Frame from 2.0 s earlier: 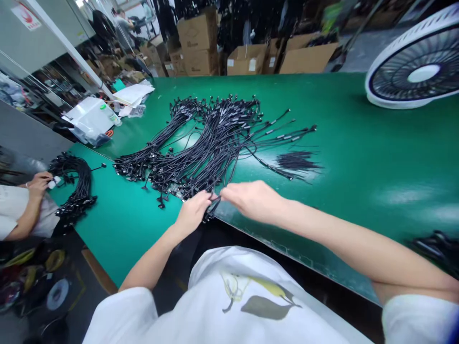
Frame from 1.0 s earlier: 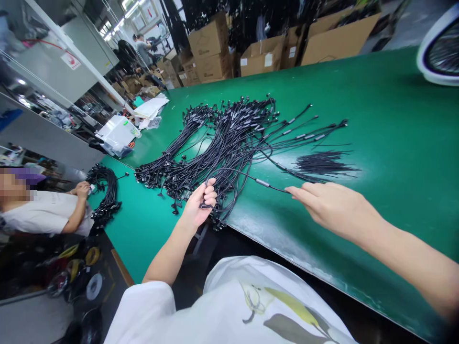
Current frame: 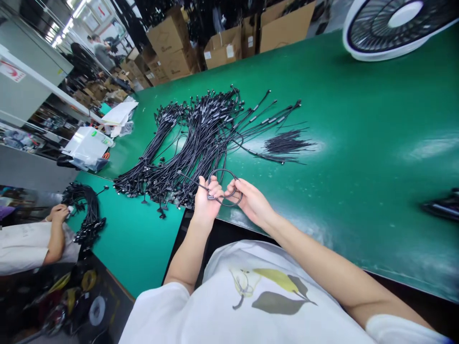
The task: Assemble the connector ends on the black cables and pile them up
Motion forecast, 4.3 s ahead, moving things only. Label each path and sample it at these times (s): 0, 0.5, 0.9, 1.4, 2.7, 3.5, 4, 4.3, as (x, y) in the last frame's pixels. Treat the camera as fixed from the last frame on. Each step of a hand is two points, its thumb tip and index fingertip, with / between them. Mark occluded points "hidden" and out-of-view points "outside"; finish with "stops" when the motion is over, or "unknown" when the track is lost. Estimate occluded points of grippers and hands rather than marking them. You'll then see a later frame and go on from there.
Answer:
black cable with connectors: (224, 186) (225, 183) (234, 197) (239, 198) (248, 214) (239, 209) (248, 226) (247, 226)
left hand: (203, 176)/(214, 179) (207, 180)/(221, 188) (228, 188)/(235, 199) (245, 205)/(248, 206) (256, 203)/(254, 208) (245, 196)/(245, 203) (251, 214)/(256, 227) (242, 202)/(257, 232)

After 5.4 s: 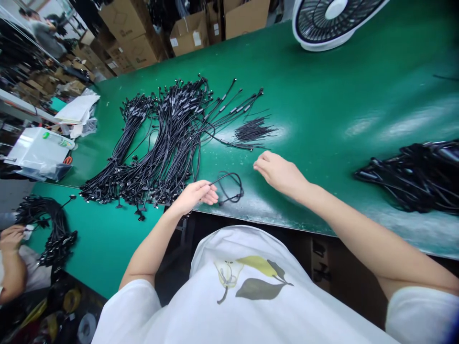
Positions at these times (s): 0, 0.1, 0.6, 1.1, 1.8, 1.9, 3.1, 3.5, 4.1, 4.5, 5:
black cable with connectors: (229, 187) (230, 187) (216, 181) (227, 179) (226, 162) (230, 170) (222, 192) (230, 184) (233, 187) (238, 202) (224, 179)
left hand: (216, 186)/(218, 189) (215, 184)/(218, 191) (172, 165)/(181, 164) (219, 188)/(224, 198) (177, 182)/(185, 191) (185, 190)/(191, 201) (217, 192)/(219, 206) (231, 193)/(233, 198) (229, 190)/(230, 201) (236, 203)/(236, 210) (223, 186)/(224, 195)
right hand: (251, 170)/(249, 172) (243, 171)/(238, 167) (234, 195)/(237, 198) (232, 178)/(230, 183) (285, 157)/(276, 151) (291, 152)/(282, 147) (223, 173)/(224, 182) (238, 155)/(226, 171) (243, 165)/(231, 169) (239, 205)/(242, 207) (264, 149)/(264, 151)

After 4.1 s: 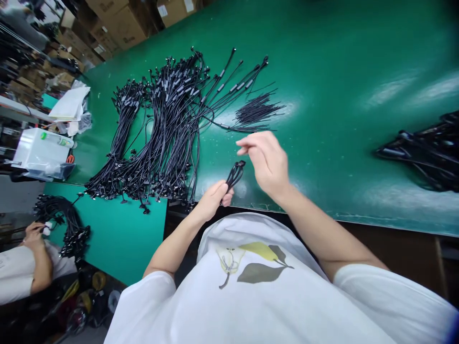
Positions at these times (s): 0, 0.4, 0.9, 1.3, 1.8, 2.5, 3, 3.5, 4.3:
black cable with connectors: (234, 177) (240, 191) (225, 167) (239, 161) (234, 180) (221, 162) (223, 166) (225, 169) (241, 178)
black twist tie: hidden hidden (274, 125) (258, 154) (243, 161) (222, 171) hidden hidden hidden
left hand: (230, 181)/(232, 191) (239, 192)/(239, 199) (224, 175)/(226, 184) (236, 167)/(241, 165) (239, 184)/(242, 188) (217, 170)/(221, 175) unknown
right hand: (243, 154)/(230, 157) (242, 194)/(245, 196) (268, 130)/(269, 132) (265, 154)/(262, 154) (236, 193)/(232, 190) (222, 173)/(227, 180) unknown

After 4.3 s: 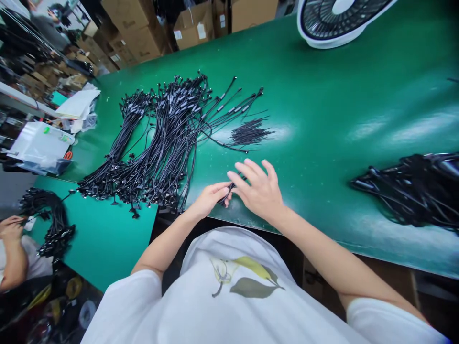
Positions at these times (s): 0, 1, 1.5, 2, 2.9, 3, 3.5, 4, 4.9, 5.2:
black cable with connectors: (228, 192) (283, 180) hidden hidden hidden hidden hidden hidden hidden hidden
black cable with connectors: hidden hidden hidden (145, 161) (184, 190) (169, 213) (189, 169) (189, 162) (203, 189) (201, 196)
left hand: (231, 188)/(237, 188) (215, 191)/(218, 183) (173, 182)/(172, 174) (147, 164)/(152, 163) (122, 225)/(139, 208) (150, 213)/(160, 197) (150, 189)/(157, 194) (149, 191)/(158, 189) (196, 188)/(205, 202) (194, 192)/(199, 207)
right hand: (234, 187)/(233, 180) (290, 188)/(291, 179) unknown

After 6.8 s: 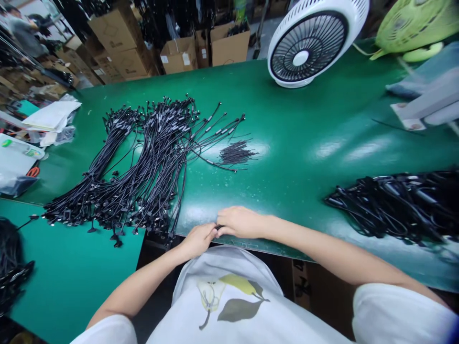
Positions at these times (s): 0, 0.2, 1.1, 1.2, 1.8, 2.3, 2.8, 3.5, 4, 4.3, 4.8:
black cable with connectors: (217, 228) (205, 203) (213, 202) (218, 202) (205, 235) (206, 201) (197, 214) (202, 222) (210, 221) (209, 220) (224, 206)
black twist tie: hidden (242, 152) (212, 210) hidden hidden hidden hidden hidden hidden hidden hidden
left hand: (218, 228)/(216, 236) (206, 211)/(206, 222) (212, 207)/(217, 207) (213, 211)/(215, 214) (214, 228)/(210, 230) (204, 210)/(207, 210) (204, 214)/(213, 218) (194, 217)/(212, 215) (210, 213)/(219, 212) (208, 207)/(214, 215) (222, 216)/(221, 196)
right hand: (219, 224)/(222, 222) (238, 160)/(237, 162) (217, 216)/(215, 217) (214, 219)/(212, 218) (210, 227)/(216, 225) (204, 212)/(208, 218) (204, 211)/(212, 218) (209, 216)/(219, 226) (219, 206)/(217, 205) (218, 221)/(213, 211) (233, 210)/(226, 203)

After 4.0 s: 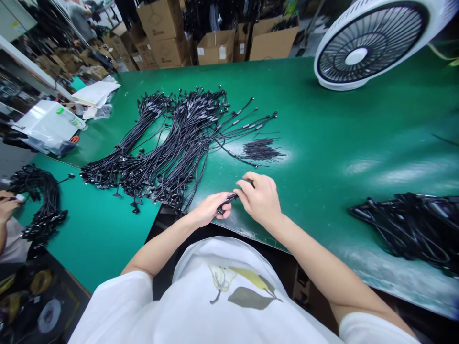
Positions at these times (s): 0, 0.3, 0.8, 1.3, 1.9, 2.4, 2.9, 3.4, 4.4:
black cable with connectors: (227, 202) (225, 202) (242, 192) (246, 200) (297, 195) hidden hidden hidden hidden
black cable with connectors: hidden hidden hidden hidden hidden hidden (156, 159) (170, 156) (174, 123)
left hand: (230, 193)/(237, 196) (228, 188)/(230, 198) (239, 200)/(240, 183) (239, 200)/(246, 193) (247, 202)/(250, 190) (222, 197)/(225, 193) (156, 158)/(155, 157) (168, 162)/(172, 166) (58, 197)/(74, 201)
right hand: (238, 189)/(235, 189) (234, 204)/(230, 195) (250, 197)/(245, 190) (255, 206)/(248, 200) (306, 204)/(301, 195) outside unknown

